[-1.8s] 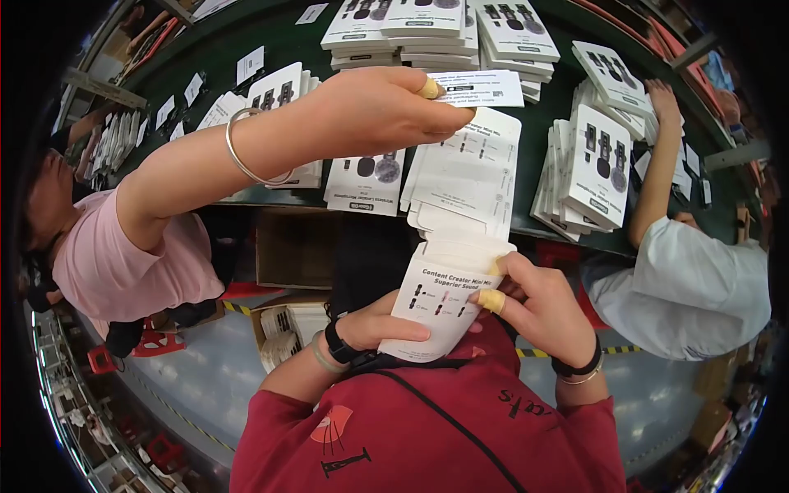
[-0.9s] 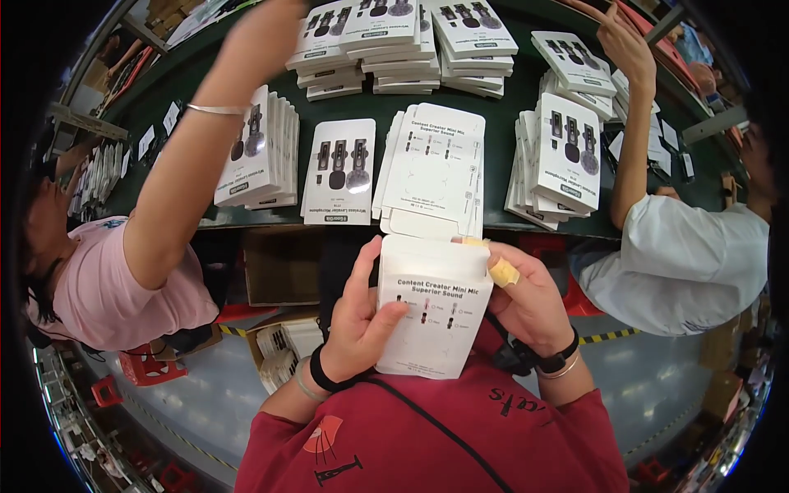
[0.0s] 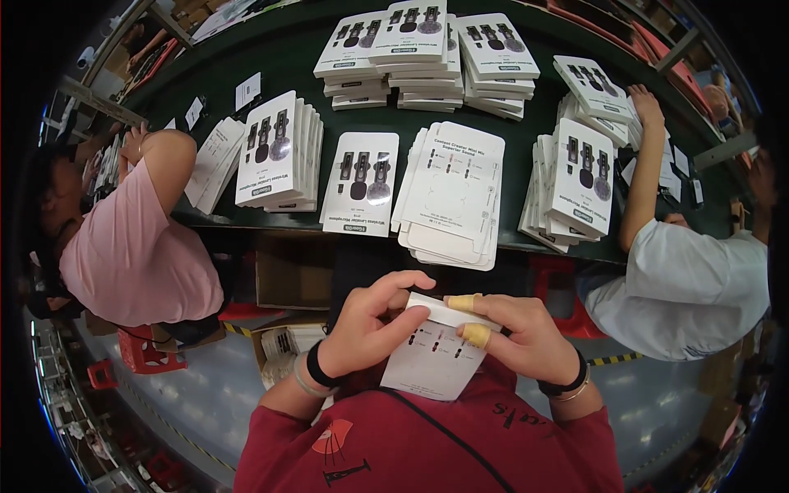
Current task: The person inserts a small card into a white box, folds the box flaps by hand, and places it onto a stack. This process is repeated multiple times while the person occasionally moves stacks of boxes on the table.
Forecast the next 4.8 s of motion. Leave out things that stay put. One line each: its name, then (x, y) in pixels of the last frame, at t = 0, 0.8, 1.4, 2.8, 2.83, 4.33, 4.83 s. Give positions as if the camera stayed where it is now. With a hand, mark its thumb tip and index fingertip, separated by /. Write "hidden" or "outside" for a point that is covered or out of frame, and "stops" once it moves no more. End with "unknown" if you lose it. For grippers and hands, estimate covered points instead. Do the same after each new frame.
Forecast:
white microphone box: (438, 348) (437, 354) (382, 185) (350, 159) stops
white microphone box: (454, 182) (454, 182) (454, 182) (454, 175) (453, 175) (457, 267) (454, 314)
left hand: (417, 312)/(420, 283) (425, 314)/(411, 309) (234, 288)/(224, 254) (438, 194)/(406, 158) (436, 191)/(404, 159) (413, 324)/(436, 274) (428, 355)/(462, 308)
right hand: (471, 325)/(452, 307) (466, 328)/(459, 304) (436, 247)/(417, 208) (503, 248)/(498, 224) (504, 248)/(498, 224) (478, 273)/(499, 252) (483, 317)/(494, 299)

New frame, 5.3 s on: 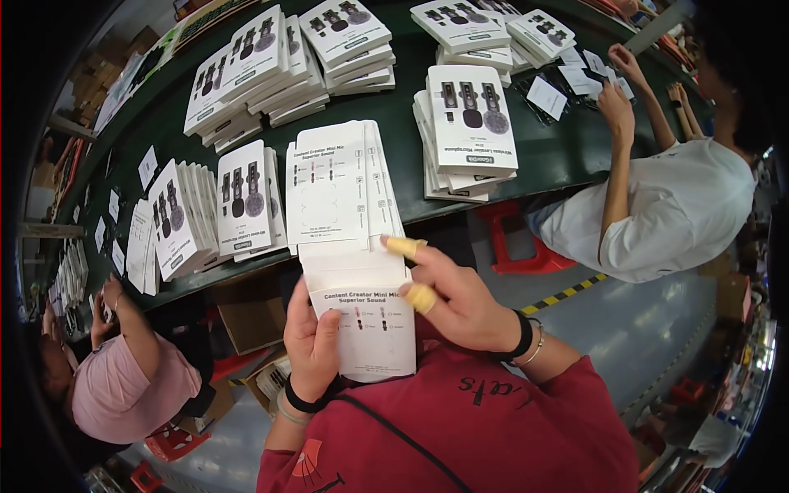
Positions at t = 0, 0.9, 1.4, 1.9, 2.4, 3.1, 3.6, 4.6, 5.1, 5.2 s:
white microphone box: (362, 314) (372, 340) (373, 342) (367, 343) (246, 196) stops
white microphone box: (330, 187) (330, 187) (330, 187) (330, 187) (330, 187) (337, 196) (336, 216) (361, 314) stops
left hand: (335, 309)/(322, 270) (332, 314)/(316, 272) (335, 292)/(333, 287) (351, 308)/(339, 292) (233, 262)/(214, 239) (261, 251)/(249, 230) (293, 243)/(301, 229) (360, 358)/(389, 293) (372, 337)/(379, 298) (355, 327)/(347, 283)
right hand: (399, 295)/(383, 259) (384, 314)/(355, 293) (381, 301)/(372, 295) (384, 333)/(368, 288) (401, 264)/(375, 226) (378, 266)/(354, 231) (400, 263)/(364, 248) (388, 303)/(392, 279) (399, 302)/(397, 283) (403, 300)/(398, 280)

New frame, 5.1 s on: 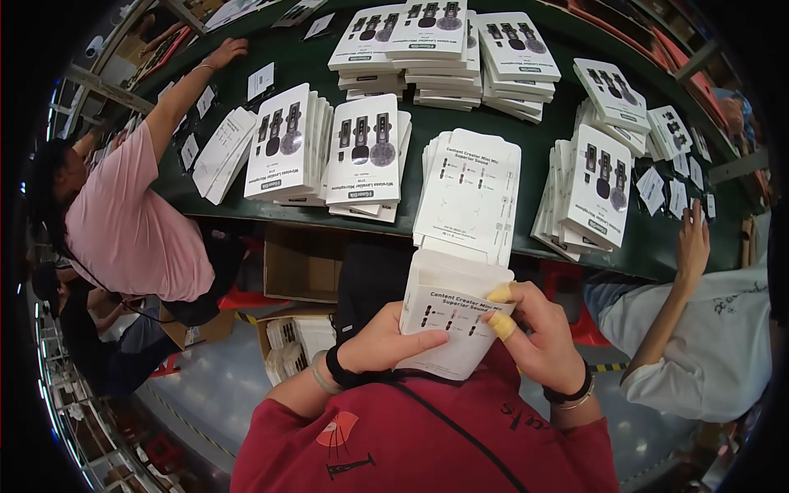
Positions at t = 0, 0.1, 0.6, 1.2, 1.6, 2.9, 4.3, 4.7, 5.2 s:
white microphone box: (452, 317) (454, 317) (458, 335) (454, 347) (453, 350) (394, 149) (366, 136) stops
white microphone box: (471, 191) (471, 191) (471, 191) (471, 191) (471, 191) (471, 191) (479, 201) (470, 230) (458, 305)
left hand: (440, 340)/(456, 306) (434, 325)/(440, 281) (431, 326)/(435, 285) (419, 308)/(420, 274) (432, 289)/(433, 286) (359, 209)/(345, 181) (420, 237)/(427, 244) (428, 244)/(440, 225) (426, 346)/(452, 292)
right hand: (487, 319)/(493, 302) (491, 319)/(494, 299) (514, 300)/(484, 275) (473, 331)/(456, 305) (473, 320)/(459, 307) (532, 275)/(521, 230) (497, 277)/(492, 249) (482, 308)/(489, 271) (485, 309)/(501, 288)

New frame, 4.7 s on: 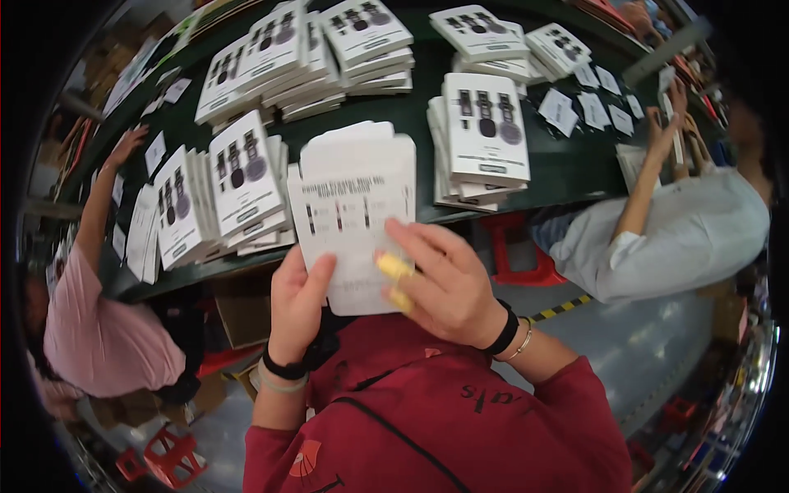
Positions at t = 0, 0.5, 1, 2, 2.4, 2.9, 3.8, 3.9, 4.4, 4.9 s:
white microphone box: (357, 224) (371, 301) (367, 323) (379, 334) (375, 344) (376, 347) (422, 308) (506, 187) (495, 122) (493, 114)
left hand: (325, 253)/(333, 230) (358, 350)/(371, 289) (365, 366)/(391, 304) (347, 328)/(328, 292) (354, 324)/(333, 278) (356, 314)/(353, 304) (354, 276)/(332, 237) (350, 250)/(318, 211) (341, 230)/(303, 202) (354, 222)/(311, 194)
right hand: (396, 296)/(381, 259) (394, 297)/(405, 271) (408, 322)/(412, 297) (397, 294)/(372, 277) (396, 318)/(370, 299) (394, 315)/(374, 303) (486, 308)/(469, 261) (567, 239)/(585, 193) (513, 183)/(507, 163) (513, 181)/(508, 156)

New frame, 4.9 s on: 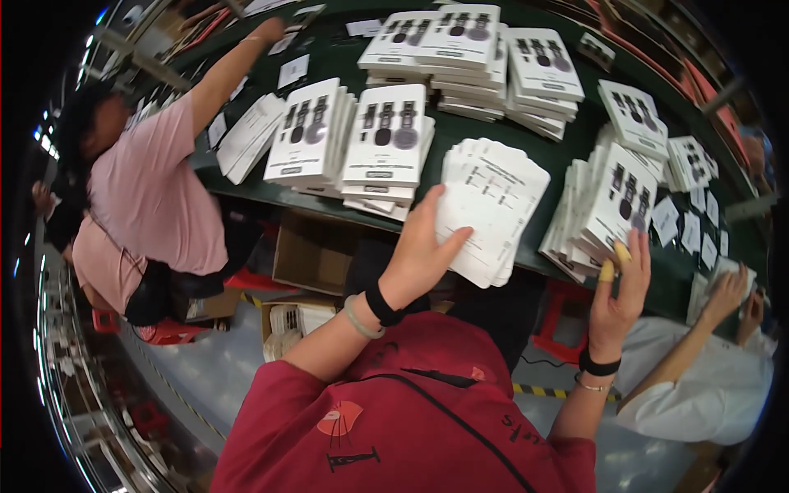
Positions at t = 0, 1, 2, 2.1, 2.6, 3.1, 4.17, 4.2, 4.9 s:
white microphone box: (491, 210) (504, 224) (462, 325) (464, 317) (460, 331) (462, 332) (455, 352) (456, 350) (464, 357)
left hand: (464, 230)/(437, 185) (455, 249)/(445, 228) (446, 367)/(496, 326) (443, 361)/(494, 324) (450, 352)/(472, 322) (443, 322)/(448, 276) (445, 298)/(450, 290) (448, 296)/(450, 289) (446, 305)/(436, 304)
right hand: (610, 264)/(618, 241) (575, 259)/(585, 233) (488, 330)/(498, 316) (492, 331)/(504, 316) (497, 331)/(509, 316) (524, 314)/(514, 280) (485, 333)/(470, 313) (487, 331)/(470, 310) (490, 350)/(489, 334)

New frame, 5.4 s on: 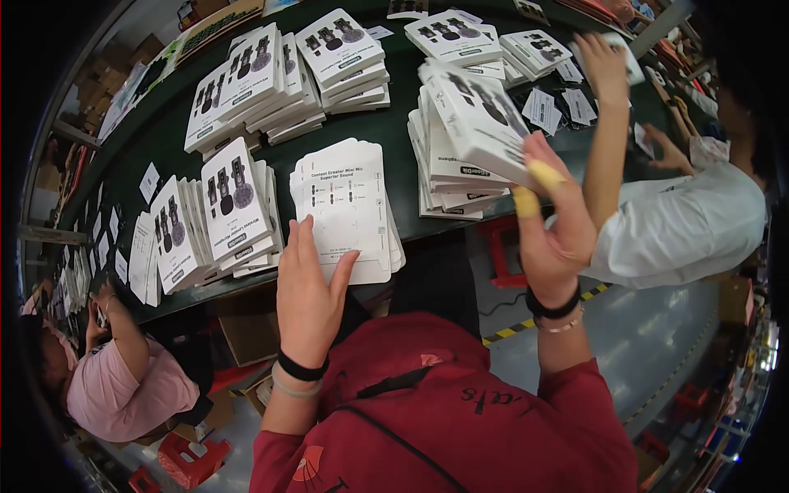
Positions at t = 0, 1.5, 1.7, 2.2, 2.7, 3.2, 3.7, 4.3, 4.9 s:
white microphone box: (478, 123) (465, 144) stops
white microphone box: (346, 210) (367, 243) (367, 276) (359, 330) (360, 340) (369, 342) (379, 355) (377, 364) (381, 366)
left hand: (350, 253)/(305, 216) (327, 284)/(324, 270) (341, 316)/(333, 295) (348, 383)/(376, 319) (362, 380)/(376, 325) (337, 337)/(322, 295) (348, 344)/(326, 301) (346, 321)/(346, 312) (350, 327)/(336, 333)
right hand: (521, 185)/(526, 159) (410, 246)/(409, 218) (391, 273)/(399, 243) (376, 335)/(386, 311) (403, 343)/(397, 314) (420, 308)/(405, 264) (399, 326)/(373, 305) (393, 338)/(375, 324) (393, 342)/(373, 299)

